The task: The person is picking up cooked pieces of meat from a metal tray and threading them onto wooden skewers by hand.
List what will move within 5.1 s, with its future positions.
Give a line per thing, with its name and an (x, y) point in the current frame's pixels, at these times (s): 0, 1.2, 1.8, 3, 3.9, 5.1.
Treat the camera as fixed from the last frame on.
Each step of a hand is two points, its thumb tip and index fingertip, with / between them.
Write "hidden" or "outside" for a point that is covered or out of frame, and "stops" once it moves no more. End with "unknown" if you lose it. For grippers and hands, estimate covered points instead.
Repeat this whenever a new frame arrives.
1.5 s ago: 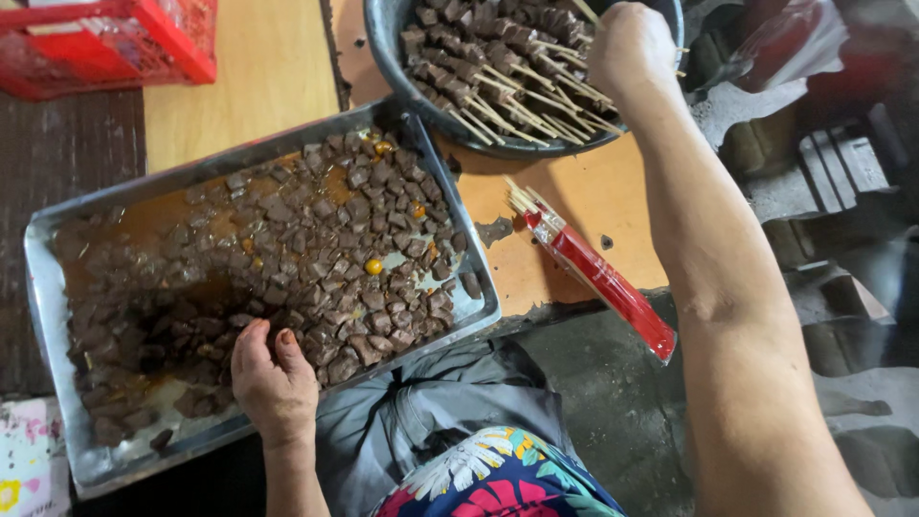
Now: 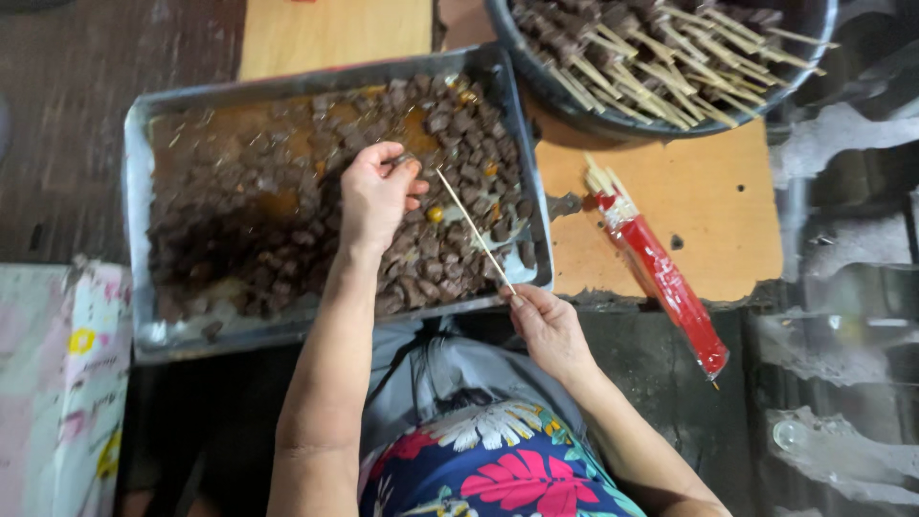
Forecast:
wooden skewer: (477, 233) (400, 238) (445, 232) (363, 279) (425, 240) (406, 258)
brown meat cube: (399, 162) (422, 265) (463, 263) (400, 304) (447, 271) (435, 287)
brown meat cube: hidden hidden hidden (278, 234) (433, 250) (418, 269)
left hand: (412, 162)/(408, 150) (417, 254)/(422, 243) (351, 166)/(363, 130) (258, 235)/(270, 209) (370, 224)/(357, 197) (334, 201)/(340, 185)
right hand: (516, 298)/(501, 295) (447, 297)/(434, 302) (487, 296)/(474, 300) (435, 336)/(423, 339) (468, 305)/(454, 311) (463, 319)/(451, 323)

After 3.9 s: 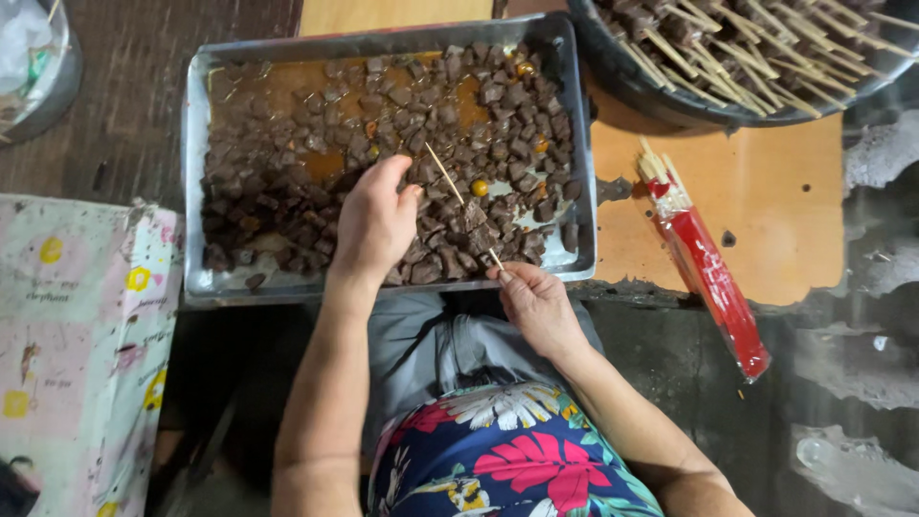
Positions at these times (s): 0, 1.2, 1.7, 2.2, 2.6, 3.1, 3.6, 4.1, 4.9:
wooden skewer: (465, 207) (444, 223) (447, 228) (447, 216) (451, 217) (439, 223) (406, 233) (409, 233) (402, 229)
brown meat cube: (484, 240) (470, 255) (463, 253) (468, 243) (472, 245) (462, 249) (437, 262) (438, 261) (429, 257)
brown meat cube: (472, 217) (455, 235) (449, 231) (453, 225) (459, 226) (448, 231) (421, 248) (423, 245) (428, 236)
brown meat cube: hidden (391, 156) (408, 178) (437, 207) (442, 207) (432, 213) (403, 228) (406, 228) (412, 217)
brown meat cube: hidden hidden hidden hidden hidden hidden (330, 174) (343, 177) (380, 187)
left hand: (415, 183)/(405, 155) (383, 156)/(389, 141) (402, 177)/(413, 167) (269, 186)/(270, 168) (255, 190)/(260, 173) (278, 196)/(271, 169) (312, 165)/(324, 159) (336, 175)/(341, 167) (369, 183)/(383, 187)
right hand: (501, 275)/(487, 280) (495, 288)/(483, 292) (486, 285)/(471, 293) (492, 281)/(478, 287) (497, 280)/(483, 284) (487, 285)/(475, 290) (470, 296)/(456, 299) (468, 293)/(455, 299) (452, 284)/(439, 292)

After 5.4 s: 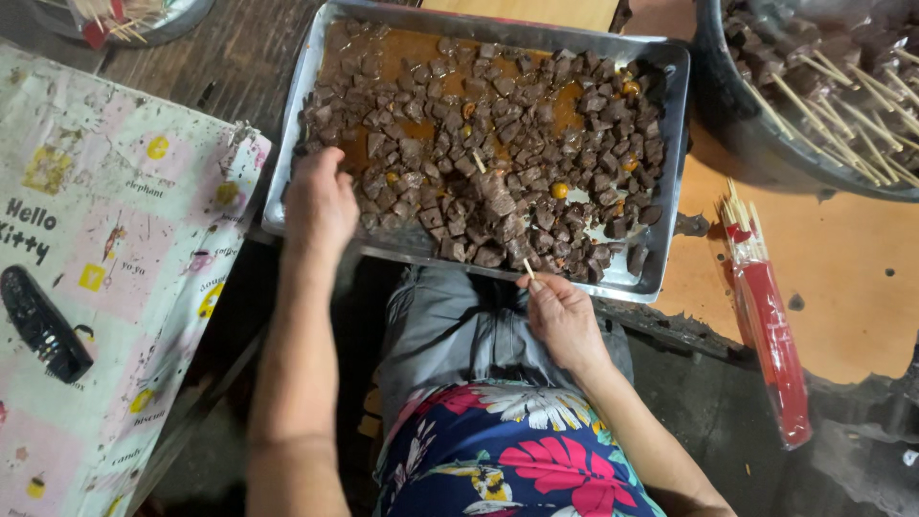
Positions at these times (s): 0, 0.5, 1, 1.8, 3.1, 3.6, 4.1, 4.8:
wooden skewer: (504, 215) (500, 214) (505, 221) (478, 228) (789, 90) hidden hidden hidden
red plastic packet of skewers: (765, 316) (765, 316) (765, 316) (765, 316) (765, 316) (765, 316) (781, 318) (663, 333)
brown meat cube: (518, 248) (518, 247) (521, 252) (501, 261) hidden hidden hidden hidden
brown meat cube: (510, 227) (508, 226) (511, 231) (490, 241) hidden hidden hidden hidden
brown meat cube: (500, 205) (498, 207) (501, 211) (475, 221) hidden hidden hidden hidden
brown meat cube: (490, 184) (485, 186) (489, 190) (460, 201) hidden hidden hidden hidden
left hand: (349, 172)/(342, 152) (348, 161)/(358, 149) (351, 160)/(350, 149) (431, 157)/(438, 145) (437, 212)/(416, 189) (429, 206)/(412, 193) (433, 207)/(416, 195) (434, 206)/(422, 190)
right hand: (535, 282)/(518, 287) (534, 282)/(520, 286) (536, 287)/(523, 291) (523, 296)/(509, 299) (816, 192)/(810, 186) (861, 74)/(857, 80) (763, 269)/(795, 255) (655, 330)/(649, 319)

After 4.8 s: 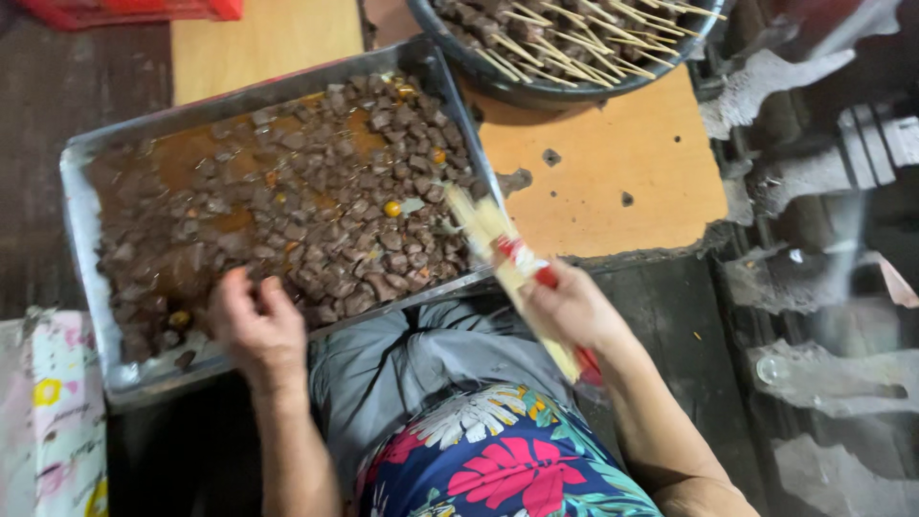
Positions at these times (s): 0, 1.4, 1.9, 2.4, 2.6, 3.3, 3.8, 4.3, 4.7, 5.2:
red plastic packet of skewers: (528, 287) (440, 333) (436, 336) (442, 339) (444, 339) (560, 272) (590, 241) (591, 231) stops
bunch of wooden skewers: hidden hidden (378, 314) (355, 309) (344, 303) (246, 278) (345, 302) (377, 327) (404, 250) (409, 247)
left hand: (266, 277)/(244, 269) (363, 303)/(366, 294) (328, 299)/(337, 286) (290, 279)/(300, 275) (277, 281)/(291, 273) (169, 265)/(200, 259) (306, 268)/(329, 262) (354, 304)/(365, 299) (204, 239)/(196, 235) (254, 236)/(247, 225)
right hand: (526, 285)/(520, 277) (426, 325)/(420, 322) (430, 333)/(425, 334) (425, 346)/(419, 335) (425, 346)/(419, 331) (545, 281)/(545, 275) (534, 226)/(545, 203) (413, 370)/(407, 380) (431, 305)/(417, 307) (433, 300)/(422, 304)

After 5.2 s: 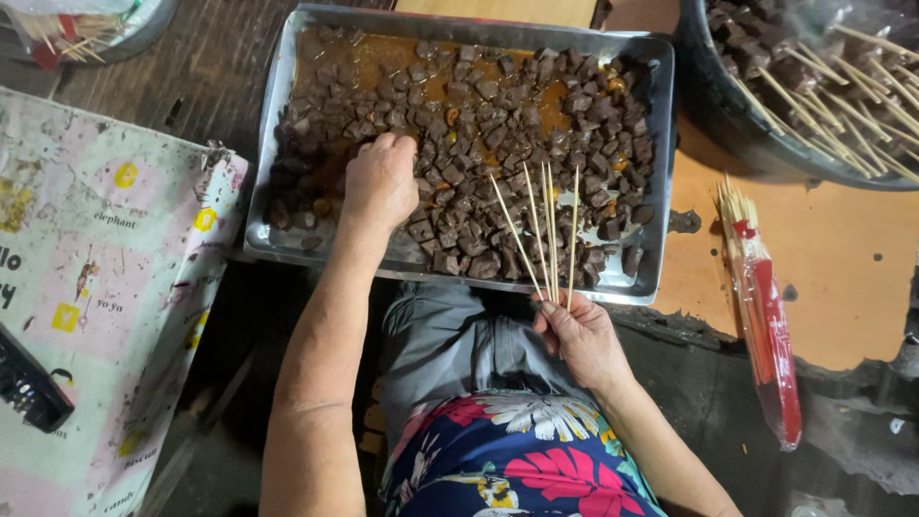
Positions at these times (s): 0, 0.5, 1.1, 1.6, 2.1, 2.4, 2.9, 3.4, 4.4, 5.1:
bunch of wooden skewers: (546, 244) (524, 240) (502, 251) (495, 240) (589, 209) (607, 212) (613, 221) (605, 223) (559, 232) (538, 243)
brown meat cube: hidden (429, 170) (422, 187) (434, 204) (560, 239) (574, 240) (581, 246) (577, 248) (541, 258) (527, 271)
brown meat cube: hidden hidden hidden hidden hidden hidden hidden (458, 178) (476, 166) (480, 180)
left hand: (405, 173)/(405, 161) (430, 177)/(432, 160) (417, 185)/(423, 174) (431, 204)/(437, 196) (409, 222)/(403, 193) (443, 277)/(410, 271) (524, 228)/(497, 177) (471, 190)/(466, 145) (471, 166)/(475, 151) (474, 174)/(480, 160)
right hand: (547, 303)/(533, 303) (532, 304)/(528, 302) (520, 308)/(515, 310) (504, 302)/(498, 303) (574, 281)/(569, 285) (589, 279)/(587, 283) (595, 279)/(591, 283) (593, 284)/(587, 287) (559, 297)/(554, 300) (552, 305)/(546, 304)

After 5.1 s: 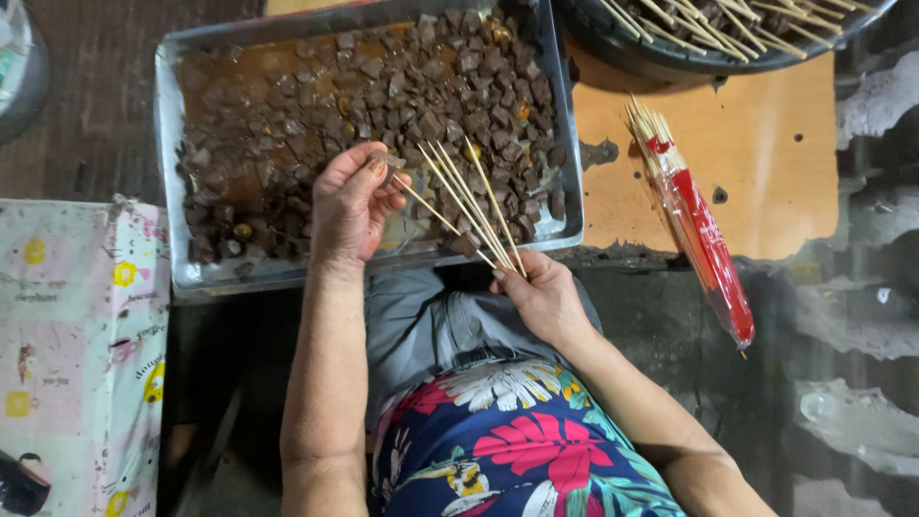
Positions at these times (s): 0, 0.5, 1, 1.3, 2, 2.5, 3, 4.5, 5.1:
bunch of wooden skewers: (470, 214) (479, 198) (560, 174) (531, 184) (472, 210) (497, 201) (532, 185) (547, 190) (599, 180)
brown meat cube: (467, 244) (465, 238) (538, 208) (514, 217) (466, 241) (486, 240) (516, 217) (527, 229) (570, 212)
brown meat cube: (388, 167) (457, 219) (529, 188) (503, 199) (452, 227) (473, 223) (506, 200) (517, 210) (562, 191)
brown meat cube: hidden hidden hidden (399, 148) (396, 162) (461, 203) (495, 183) (507, 190) (555, 170)
brown meat cube: hidden hidden hidden hidden hidden hidden hidden (496, 170) (547, 151)
left hand: (378, 163)/(383, 146) (445, 216)/(453, 202) (445, 139)/(454, 118) (413, 151)/(411, 146) (388, 150)/(396, 138) (416, 180)/(415, 159) (433, 157)/(424, 135) (387, 125)/(391, 118) (483, 193)/(496, 174)
right hand: (499, 272)/(493, 272) (497, 272)/(490, 269) (558, 242)/(551, 245) (538, 251)/(532, 253) (498, 274)/(492, 275) (518, 270)/(510, 270) (541, 253)/(535, 254) (553, 264)/(547, 269) (592, 246)/(585, 250)

